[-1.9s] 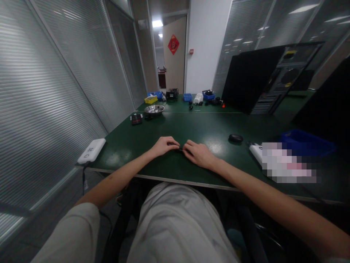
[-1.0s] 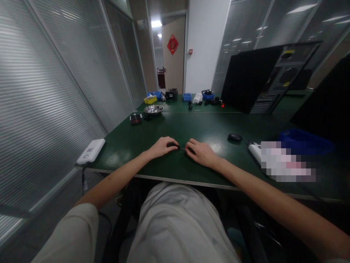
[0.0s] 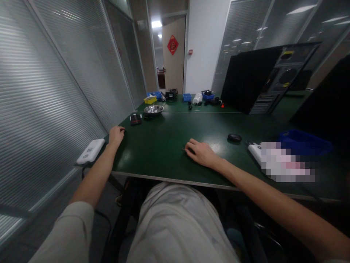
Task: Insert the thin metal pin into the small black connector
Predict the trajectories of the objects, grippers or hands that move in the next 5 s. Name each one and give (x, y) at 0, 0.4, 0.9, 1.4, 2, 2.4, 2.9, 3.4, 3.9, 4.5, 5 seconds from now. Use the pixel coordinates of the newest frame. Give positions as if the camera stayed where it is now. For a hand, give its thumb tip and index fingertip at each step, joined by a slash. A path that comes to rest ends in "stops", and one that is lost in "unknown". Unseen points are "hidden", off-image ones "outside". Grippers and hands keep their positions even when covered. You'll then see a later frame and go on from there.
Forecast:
small black connector: (125, 130) (124, 131) (125, 131) (128, 130) (177, 149) (179, 150) (179, 150) (179, 150) (176, 147) (174, 146) (128, 132)
left hand: (123, 130)/(125, 129) (124, 131)/(126, 130) (123, 131)/(125, 132) (127, 129)/(128, 130) (176, 151)/(178, 147) (178, 151)/(179, 150) (177, 152)/(179, 151) (179, 152)/(180, 151) (176, 149)/(180, 147) (172, 148)/(177, 144) (127, 132)/(129, 131)

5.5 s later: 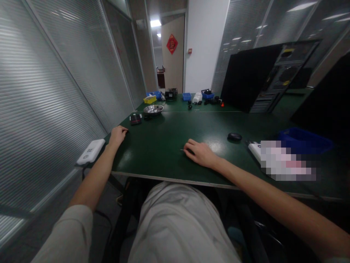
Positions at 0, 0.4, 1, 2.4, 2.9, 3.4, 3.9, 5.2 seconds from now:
small black connector: (127, 131) (128, 131) (178, 147) (180, 150) (181, 150) (178, 148) (180, 148) (124, 132)
left hand: (126, 131)/(129, 130) (127, 132)/(128, 131) (176, 148)/(176, 148) (179, 152)/(180, 150) (181, 152)/(182, 151) (179, 147)/(181, 149) (180, 151)/(182, 149) (123, 132)/(126, 130)

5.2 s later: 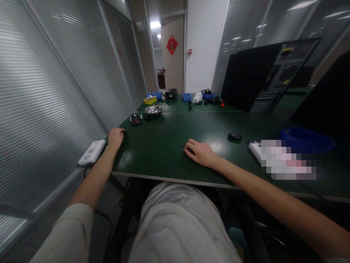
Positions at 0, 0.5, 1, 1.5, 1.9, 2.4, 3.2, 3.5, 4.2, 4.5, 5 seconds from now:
thin metal pin: (183, 150) (183, 145) (182, 136) (184, 129) (185, 133) (185, 134) (183, 134) (184, 134) (183, 132) stops
small black connector: (124, 132) (125, 132) (126, 132) (180, 130) (181, 133) (182, 131) (182, 132) (182, 130) (181, 129) (166, 127) (147, 124)
left hand: (124, 132)/(126, 130) (126, 132)/(125, 130) (128, 130)/(125, 130) (181, 131)/(184, 131) (181, 133)/(184, 133) (181, 132)/(184, 130) (182, 132)/(185, 131) (181, 131)/(185, 130) (177, 131)/(184, 128) (179, 134)/(185, 134) (146, 125)/(147, 123)
right hand: (186, 151)/(187, 150) (186, 146)/(186, 147) (184, 136)/(185, 138) (187, 129)/(187, 132) (189, 132)/(187, 134) (189, 134)/(187, 135) (186, 133)/(185, 136) (186, 133)/(185, 136) (188, 131)/(186, 134) (189, 130)/(187, 131) (189, 130)/(187, 131)

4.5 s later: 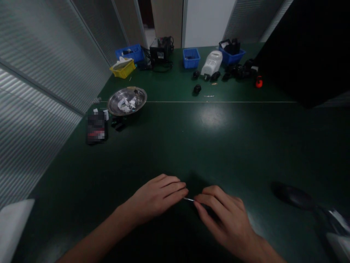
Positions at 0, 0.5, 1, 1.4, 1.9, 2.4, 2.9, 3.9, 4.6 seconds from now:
small black connector: (150, 170) (113, 148) (90, 147) (88, 148) (87, 148) (124, 150) (180, 191) (180, 194) (179, 194)
left hand: (176, 198)/(189, 193) (111, 154)/(113, 145) (87, 151)/(86, 146) (85, 152)/(86, 147) (85, 153)/(86, 148) (118, 159)/(123, 150) (174, 196)/(184, 187) (177, 197)/(182, 192) (176, 197)/(185, 194)

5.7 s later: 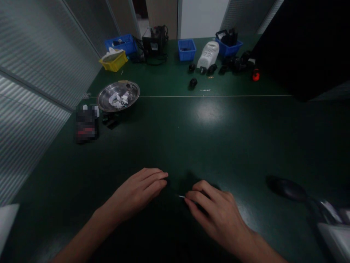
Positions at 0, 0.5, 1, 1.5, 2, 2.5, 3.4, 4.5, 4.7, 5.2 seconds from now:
thin metal pin: (182, 197) (183, 197) (183, 197) (183, 198) (183, 198) (183, 198) (195, 185) (185, 191) stops
small black connector: (166, 179) (69, 152) (68, 151) (67, 151) (68, 151) (68, 152) hidden (179, 189) (179, 189) (182, 191)
left hand: (158, 189)/(167, 183) (70, 157)/(69, 152) unknown
right hand: (192, 200)/(187, 200) (192, 200)/(187, 199) (193, 200)/(187, 199) (192, 201)/(188, 201) (192, 202)/(188, 201) (192, 202)/(188, 201) (205, 192)/(199, 192) (194, 195)/(190, 195) stops

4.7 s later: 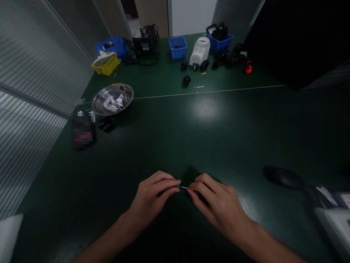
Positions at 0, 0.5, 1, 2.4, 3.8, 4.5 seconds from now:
thin metal pin: (184, 187) (183, 190) (183, 188) (184, 200) (188, 193) (188, 192)
small black connector: (178, 186) (181, 188) (182, 187) hidden (70, 160) (72, 160)
left hand: (177, 190)/(184, 184) (180, 192)/(186, 186) (180, 193)/(187, 188) (172, 186)/(183, 178) (68, 166)/(70, 158) (66, 165)/(69, 158)
right hand: (193, 192)/(189, 192) (191, 193)/(188, 193) (190, 193)/(187, 192) (192, 205)/(189, 202) (200, 197)/(197, 198) (199, 197)/(197, 197)

